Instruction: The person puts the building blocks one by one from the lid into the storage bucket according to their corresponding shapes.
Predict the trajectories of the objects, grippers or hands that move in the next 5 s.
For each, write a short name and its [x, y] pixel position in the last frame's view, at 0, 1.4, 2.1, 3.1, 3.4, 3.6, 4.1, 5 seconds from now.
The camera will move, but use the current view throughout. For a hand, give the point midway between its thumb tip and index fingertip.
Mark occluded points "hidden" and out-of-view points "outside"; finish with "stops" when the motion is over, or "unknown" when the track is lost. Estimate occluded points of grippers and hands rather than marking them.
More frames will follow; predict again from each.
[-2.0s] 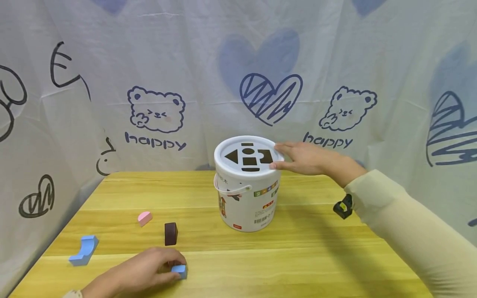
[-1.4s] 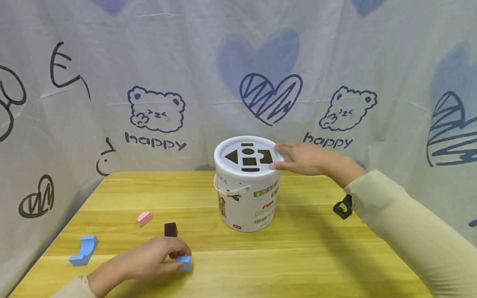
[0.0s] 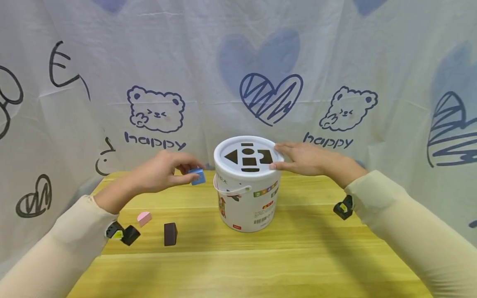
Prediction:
small blue rectangular block: [198, 176] [242, 121] [248, 134] [248, 142] hidden hidden hidden hidden
left hand: [202, 173] [244, 119] [251, 132] [249, 142] [250, 139] [250, 137] [242, 135] [206, 158]

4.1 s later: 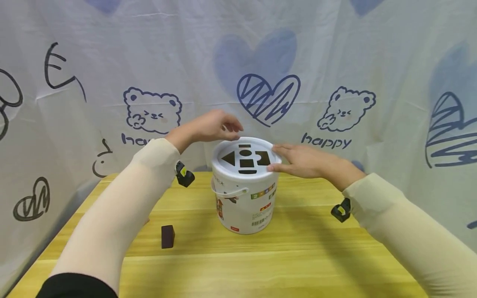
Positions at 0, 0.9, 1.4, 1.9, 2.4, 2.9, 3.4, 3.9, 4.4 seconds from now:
left hand: [239, 136] [203, 160] [187, 185] [174, 208] [167, 224] [171, 230] [173, 231] [173, 228] [176, 226]

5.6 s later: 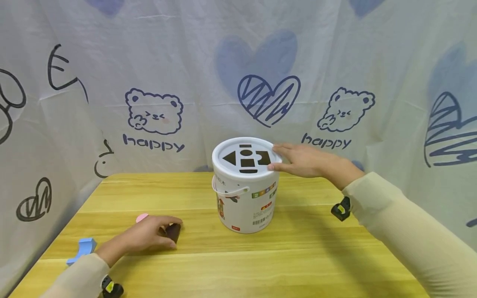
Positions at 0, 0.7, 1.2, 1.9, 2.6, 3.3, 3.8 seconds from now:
dark brown triangular block: [173, 233] [178, 199] [189, 168] [220, 146] [231, 151] hidden hidden
left hand: [182, 228] [185, 198] [196, 169] [227, 149] [236, 152] [236, 156] [226, 153]

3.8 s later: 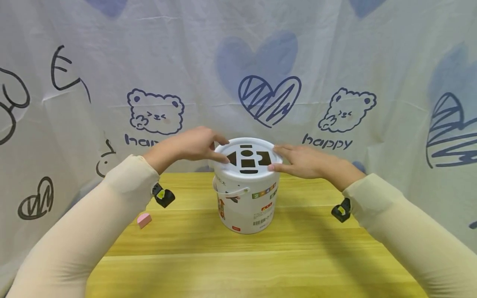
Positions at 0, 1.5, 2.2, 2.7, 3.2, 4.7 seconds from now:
left hand: [227, 153] [165, 196] [153, 210] [152, 214] [150, 216] [153, 222]

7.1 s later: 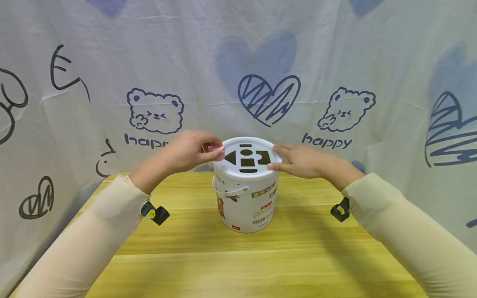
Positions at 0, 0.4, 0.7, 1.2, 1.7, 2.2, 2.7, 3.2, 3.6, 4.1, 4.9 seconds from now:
pink semicircular block: [217, 151] [236, 153] [246, 159] [250, 166] hidden hidden hidden hidden hidden hidden hidden
left hand: [222, 154] [240, 155] [249, 160] [253, 166] [247, 166] [218, 163] [187, 167] [155, 179] [131, 195] [119, 214] [108, 241]

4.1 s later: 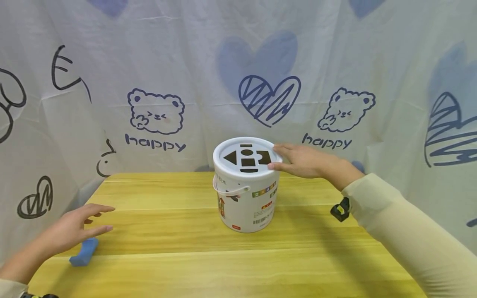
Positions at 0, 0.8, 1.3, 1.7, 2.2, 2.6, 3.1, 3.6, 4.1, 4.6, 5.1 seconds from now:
blue arch block: [85, 252] [85, 252] [86, 248] [87, 250] [101, 240] [116, 225] [136, 200] [164, 179] [197, 156] [229, 143] [259, 140]
left hand: [120, 214] [109, 241] [103, 243] [102, 244] [113, 235] [127, 221] [145, 197] [171, 179] [201, 157] [233, 143] [259, 140]

